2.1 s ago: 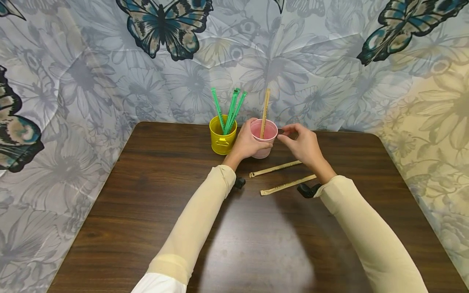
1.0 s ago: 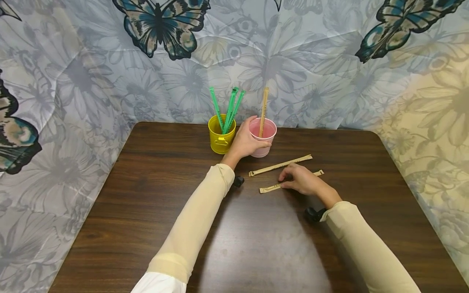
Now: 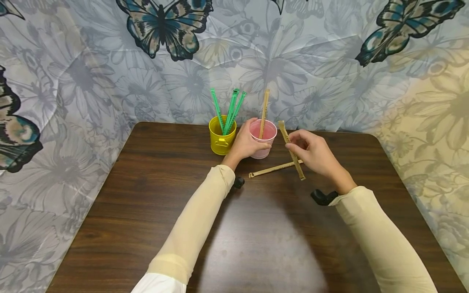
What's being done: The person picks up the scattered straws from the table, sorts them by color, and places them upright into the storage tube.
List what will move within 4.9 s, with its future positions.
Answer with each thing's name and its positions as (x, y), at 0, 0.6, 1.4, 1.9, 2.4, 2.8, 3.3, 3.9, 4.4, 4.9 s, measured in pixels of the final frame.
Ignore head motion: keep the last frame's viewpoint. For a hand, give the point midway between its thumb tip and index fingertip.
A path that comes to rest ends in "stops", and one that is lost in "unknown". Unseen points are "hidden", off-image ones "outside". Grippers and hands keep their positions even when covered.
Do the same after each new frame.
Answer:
brown paper-wrapped straw: (292, 151) (291, 103) (274, 119) (280, 128) stops
brown paper-wrapped straw with dark tip: (281, 167) (281, 167) (281, 167) (281, 167) (281, 167) (281, 168) (283, 172) (291, 163) (303, 131) (297, 101)
right hand: (294, 144) (298, 99) (282, 113) (288, 138) (278, 163) (279, 170) (280, 172) (289, 163) (308, 129) (302, 97)

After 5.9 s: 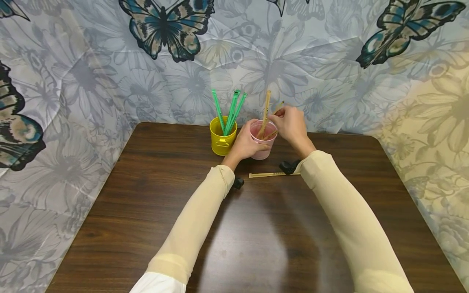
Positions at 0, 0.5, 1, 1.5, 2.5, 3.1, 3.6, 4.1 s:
brown paper-wrapped straw with dark tip: (273, 119) (280, 128) (280, 128) (280, 128) (280, 128) (280, 128) (280, 128) hidden
brown paper-wrapped straw: (282, 173) (282, 173) (282, 173) (283, 174) (291, 176) (298, 143) (290, 103) (269, 117)
right hand: (279, 117) (283, 137) (280, 167) (276, 175) (287, 174) (303, 134) (299, 98) (277, 113)

